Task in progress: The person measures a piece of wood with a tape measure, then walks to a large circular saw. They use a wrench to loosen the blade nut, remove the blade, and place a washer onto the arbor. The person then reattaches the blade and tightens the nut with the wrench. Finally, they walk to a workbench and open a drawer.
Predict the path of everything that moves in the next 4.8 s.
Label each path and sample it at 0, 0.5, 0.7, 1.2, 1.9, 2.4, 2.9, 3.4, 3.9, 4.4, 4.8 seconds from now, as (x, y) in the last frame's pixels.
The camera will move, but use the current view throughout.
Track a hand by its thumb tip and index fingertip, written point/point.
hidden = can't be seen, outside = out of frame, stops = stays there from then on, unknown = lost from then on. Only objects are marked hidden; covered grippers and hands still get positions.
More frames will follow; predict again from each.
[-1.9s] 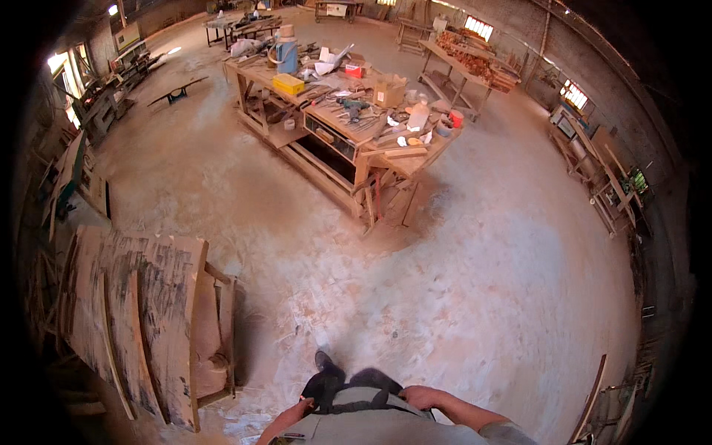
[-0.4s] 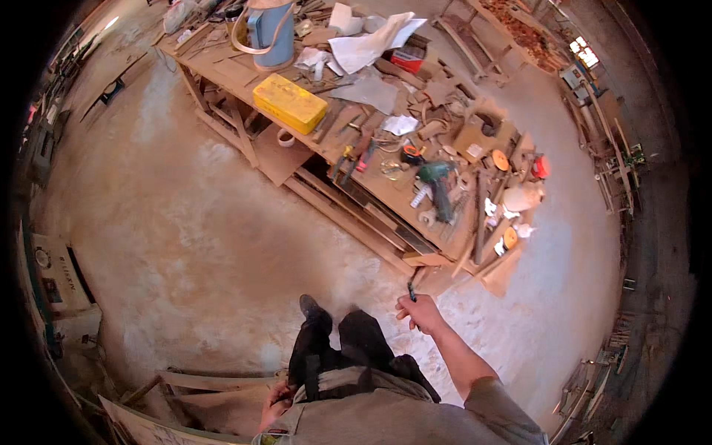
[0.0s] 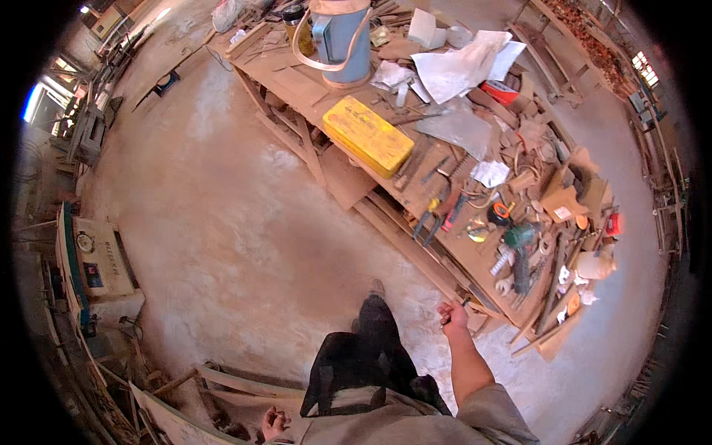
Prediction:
black marker pen: (454, 311) (458, 304) (458, 301) (459, 297) (451, 291) (439, 308) (435, 315) (436, 317) (435, 319) (440, 321) (440, 323)
wooden tool drawer: (443, 265) (443, 265) (460, 274) (463, 275) (455, 272) (450, 281) stops
left hand: (270, 411)/(272, 399) (256, 390)/(251, 384) (241, 379)/(236, 372) (247, 384)/(241, 377) (228, 367)/(223, 358) (226, 363)/(223, 354) (232, 358)/(228, 348) (225, 344)/(221, 334) (225, 351)/(223, 342) (231, 358)/(228, 349) (235, 358)/(230, 350)
right hand: (454, 299)/(449, 304) (474, 286)/(462, 290) (478, 283)/(465, 284) (481, 287)/(470, 283) (475, 290)/(462, 287) (461, 309)/(449, 300) (457, 313)/(445, 305) (458, 317)/(445, 310) (458, 318)/(447, 306) stops

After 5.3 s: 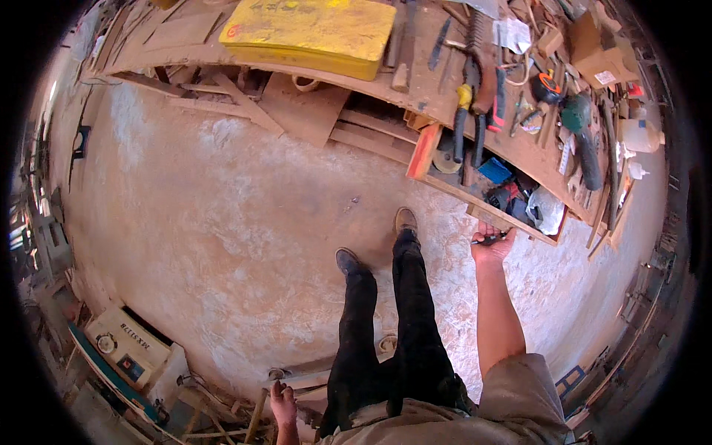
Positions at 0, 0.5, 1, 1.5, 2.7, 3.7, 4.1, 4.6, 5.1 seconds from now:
black marker pen: (489, 238) (477, 249) (463, 273) (491, 176) (493, 290) (482, 206) (540, 289) (583, 373) (597, 334)
wooden tool drawer: (487, 187) (478, 191) (469, 208) (486, 196) (486, 196) (486, 196) (486, 196) (486, 196) hidden
yellow triangular set square: hidden hidden (505, 178) hidden (355, 297) (286, 278) (449, 123) (566, 211) (593, 223)
cigarette: hidden hidden hidden hidden (350, 302) hidden hidden (597, 361) hidden
left hand: (288, 390)/(279, 382) (282, 385)/(273, 376) (270, 371)/(259, 360) (269, 365)/(258, 356) (352, 335)/(360, 303) (337, 340)/(312, 289) (598, 288)/(576, 250) (615, 353)/(601, 356) (614, 329)/(604, 326)
right hand: (517, 227)/(498, 230) (505, 241)/(487, 240) (491, 262)/(475, 262) (487, 184)/(498, 180) (479, 295)/(471, 294) (484, 190)/(483, 200) (535, 307)/(533, 292) (570, 386)/(574, 378) unknown

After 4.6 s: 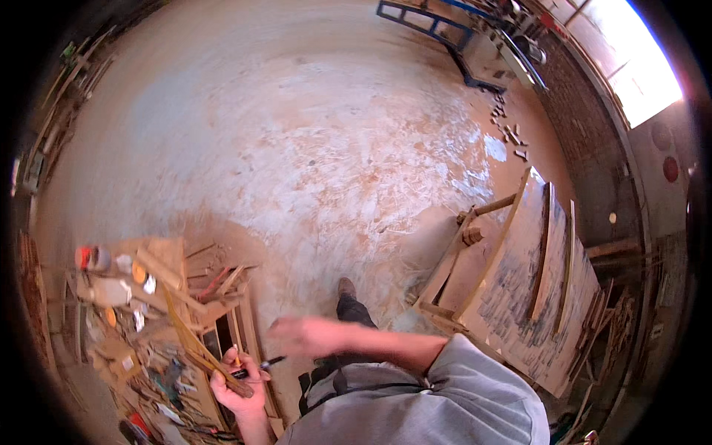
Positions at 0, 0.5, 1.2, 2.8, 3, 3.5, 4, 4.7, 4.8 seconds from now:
black marker pen: (258, 366) (241, 238) hidden hidden hidden hidden hidden hidden hidden
yellow triangular set square: (202, 350) (191, 227) hidden (262, 138) (256, 140) (283, 127) (278, 143) (334, 92) (349, 84)
left hand: (212, 371)/(231, 350) (216, 218)/(231, 214) (301, 139)/(299, 148) (333, 98)/(326, 106) (328, 101)/(321, 108) (358, 93)/(350, 97) (343, 102)/(337, 108) (387, 56)/(384, 61) (404, 49)/(400, 53)
right hand: (285, 344)/(277, 335) (578, 136)/(555, 117) (483, 156)/(483, 160) (522, 143)/(530, 150) (528, 170)/(533, 178) (519, 181)/(521, 187) (522, 185)/(522, 189) (514, 222)/(516, 229) (507, 223)/(510, 228)

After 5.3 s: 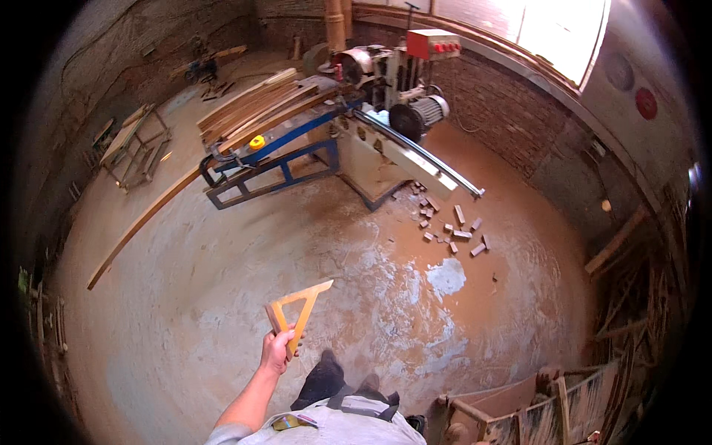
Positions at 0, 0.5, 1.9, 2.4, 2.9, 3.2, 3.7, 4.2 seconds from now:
black marker pen: hidden (289, 211) (331, 136) (332, 137) (315, 106) (310, 114) (300, 122) (296, 123)
yellow triangular set square: (293, 313) (267, 189) (264, 127) (258, 128) (241, 139) (240, 140) (239, 133) (239, 133)
cigarette: hidden hidden hidden (246, 134) (224, 152) (221, 155) (204, 129) (213, 124)
left hand: (289, 333)/(295, 326) (262, 205)/(277, 204) (259, 139)/(255, 136) (255, 137)/(245, 135) (240, 148)/(227, 151) (238, 153)/(222, 152) (220, 130)/(208, 125) (216, 131)/(215, 127)
right hand: (481, 435)/(483, 441) (406, 290)/(404, 295) (326, 131)/(325, 135) (329, 131)/(325, 136) (307, 108)/(308, 109) (304, 118)/(304, 118) (301, 122)/(298, 119) (300, 122)/(296, 118)

